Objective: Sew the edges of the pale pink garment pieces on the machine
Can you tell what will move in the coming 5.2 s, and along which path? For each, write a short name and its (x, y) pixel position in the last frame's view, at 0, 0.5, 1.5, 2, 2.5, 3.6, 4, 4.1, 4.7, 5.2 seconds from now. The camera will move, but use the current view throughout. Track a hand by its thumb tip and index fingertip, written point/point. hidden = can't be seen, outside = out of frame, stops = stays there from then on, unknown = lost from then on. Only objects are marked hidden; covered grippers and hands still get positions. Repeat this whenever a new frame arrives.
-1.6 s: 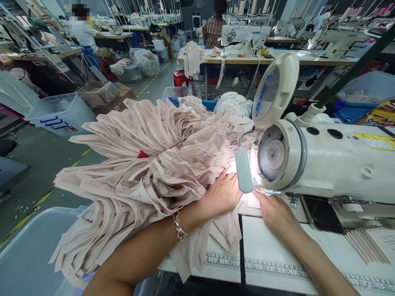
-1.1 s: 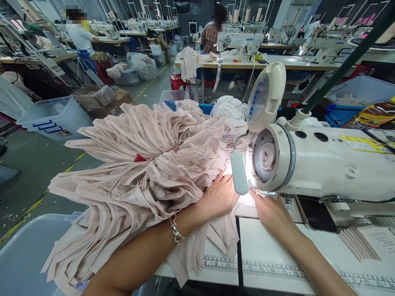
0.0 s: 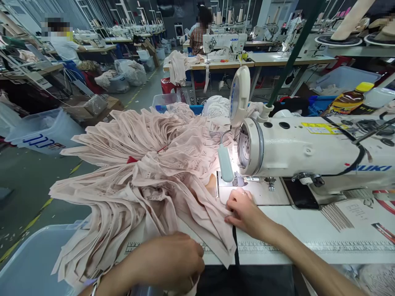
pale pink garment piece: (201, 206) (207, 197) (203, 197) (200, 191) (198, 189) (197, 186) (197, 186) (198, 187) (200, 187) (200, 183)
small pink fastener tab: hidden hidden (354, 214) (257, 202) (246, 195) (242, 191) (238, 194) (239, 193) (246, 195) (245, 195)
left hand: (197, 276)/(192, 277) (210, 260)/(200, 246) (219, 240)/(228, 244) (215, 207)/(228, 194) (229, 193)/(235, 187) (234, 201)/(239, 190) (228, 196)/(230, 199) (231, 198)/(232, 200) (235, 197)/(238, 193) (235, 194)/(239, 190)
right hand: (228, 215)/(228, 214) (242, 196)/(240, 193) (364, 212)/(357, 214) (273, 202)/(264, 196) (256, 192)/(253, 195) (244, 186)/(243, 192) (245, 194)/(236, 186) (248, 193)/(236, 185) (253, 189)/(239, 185) (256, 190)/(242, 190)

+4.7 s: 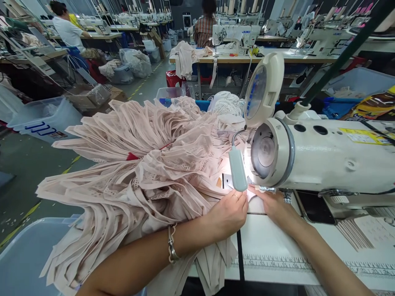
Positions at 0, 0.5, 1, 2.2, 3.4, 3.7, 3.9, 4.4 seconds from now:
pale pink garment piece: (204, 189) (204, 185) (204, 183) (210, 179) (210, 177) (210, 175) (209, 174) (209, 172)
small pink fastener tab: (254, 202) (253, 202) (253, 202) (251, 200) (248, 202) stops
left hand: (243, 204)/(246, 199) (243, 202)/(247, 196) (243, 200)/(247, 194) (236, 193)/(238, 193) (236, 198)/(235, 201) (235, 197)/(235, 201) (234, 195)/(238, 199) (237, 196)/(240, 191)
right hand: (262, 196)/(247, 190) (265, 197)/(249, 196) (256, 192)/(246, 186) (264, 195)/(249, 190) (262, 203)/(246, 203) (262, 202)/(244, 201) (264, 203)/(243, 197) (263, 201)/(244, 191)

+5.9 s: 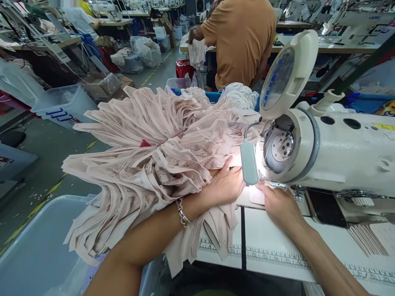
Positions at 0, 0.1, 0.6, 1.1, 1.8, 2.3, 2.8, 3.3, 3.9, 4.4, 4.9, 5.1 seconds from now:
pale pink garment piece: (220, 156) (219, 157) (219, 155) (219, 153) (218, 146) (218, 143) hidden hidden hidden hidden hidden hidden
pale pink garment piece: hidden hidden hidden hidden (222, 204) (207, 183) (209, 182) stops
small pink fastener tab: (256, 195) (256, 196) (257, 193) (254, 190) (255, 170) hidden hidden hidden hidden hidden hidden hidden
small pink fastener tab: hidden hidden hidden hidden hidden hidden outside (281, 220) (258, 197) (261, 198) (261, 196) (258, 196)
left hand: (244, 181)/(243, 182) (245, 181)/(243, 183) (244, 180)/(243, 184) (243, 180)/(242, 184) (235, 169)/(236, 166) (214, 246)/(207, 251) (232, 195)/(232, 198) (241, 203)/(239, 206) (238, 194)/(241, 192) (246, 208)/(254, 197) (245, 199)/(254, 193) (247, 204)/(254, 194)
right hand: (269, 193)/(253, 183) (271, 193)/(253, 183) (271, 193)/(253, 184) (266, 193)/(253, 184) (265, 189)/(256, 184) (285, 204)/(282, 202) outside (297, 210)/(289, 214) (275, 204)/(270, 203) (272, 200)/(269, 204) (260, 186)/(261, 196) (260, 186)/(261, 195)

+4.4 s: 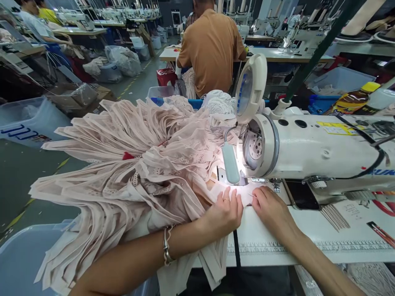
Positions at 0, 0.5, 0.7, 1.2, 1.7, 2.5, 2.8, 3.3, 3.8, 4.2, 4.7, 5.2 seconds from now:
pale pink garment piece: (197, 183) (201, 184) (200, 184) (200, 185) (201, 186) (199, 181) (198, 181) (199, 181) (201, 174) (204, 171) stops
small pink fastener tab: (248, 195) (247, 193) (245, 193) (243, 193) (248, 195) (247, 195) (247, 195) (246, 195) (242, 195) (244, 195) (243, 195) (240, 196)
left hand: (236, 206)/(241, 195) (233, 198)/(241, 191) (235, 203)/(241, 192) (234, 199)/(239, 196) (239, 201)/(244, 191) (237, 196)/(243, 188) (237, 195)/(242, 186) (238, 193)/(243, 184) (227, 185)/(227, 191) (229, 185)/(231, 189) (230, 188)/(229, 195) (230, 191)/(228, 196)
right hand: (257, 195)/(255, 200) (246, 184)/(248, 193) (246, 184)/(247, 192) (246, 194)/(240, 188) (257, 189)/(238, 183) (257, 191)/(238, 181) (254, 188)/(237, 181) (252, 188)/(238, 177) (257, 192)/(238, 186) (258, 189)/(243, 184) (256, 190)/(243, 191) (255, 195)/(239, 197)

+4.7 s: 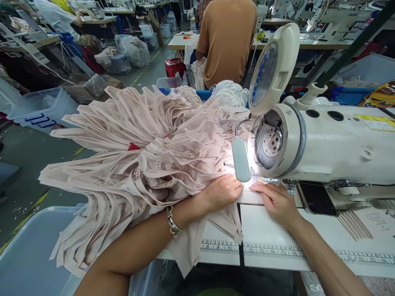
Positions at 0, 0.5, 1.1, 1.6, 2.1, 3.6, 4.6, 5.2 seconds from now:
pale pink garment piece: (210, 166) (209, 165) (209, 165) (209, 160) (210, 159) (213, 155) (211, 148) (212, 146)
pale pink garment piece: hidden hidden hidden hidden hidden (224, 212) (224, 212) (207, 195)
small pink fastener tab: (250, 194) (247, 195) (247, 193) (246, 193) (248, 192) (250, 189) (249, 168) hidden
left hand: (237, 186)/(235, 193) (236, 189)/(235, 193) (234, 185)/(238, 189) (239, 184)/(241, 182) (232, 181)/(236, 180) (237, 180)/(238, 180) (229, 168)/(230, 164) (216, 219)/(218, 228)
right hand: (266, 189)/(251, 189) (263, 195)/(246, 195) (266, 194)/(244, 188) (265, 192)/(243, 181) (265, 191)/(247, 180) (259, 189)/(245, 180) (261, 185)/(250, 181) (238, 217)/(233, 211)

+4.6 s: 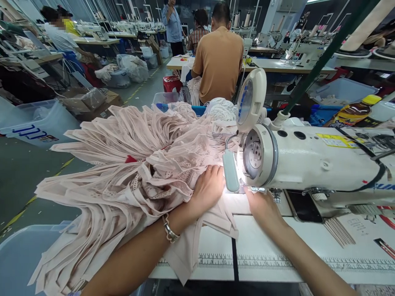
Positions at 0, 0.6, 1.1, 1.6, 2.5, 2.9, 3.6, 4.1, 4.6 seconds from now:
pale pink garment piece: (216, 219) (200, 205) (204, 198) (204, 198) (201, 194) (197, 199) stops
left hand: (223, 179)/(223, 175) (210, 230)/(212, 240) (222, 210)/(220, 218) (223, 212)/(222, 217) (221, 208)/(231, 213) (231, 211)/(239, 200) (235, 213)/(242, 202) (234, 207)/(240, 201) (235, 205)/(236, 208)
right hand: (254, 195)/(243, 191) (231, 228)/(227, 222) (302, 228)/(293, 219) unknown

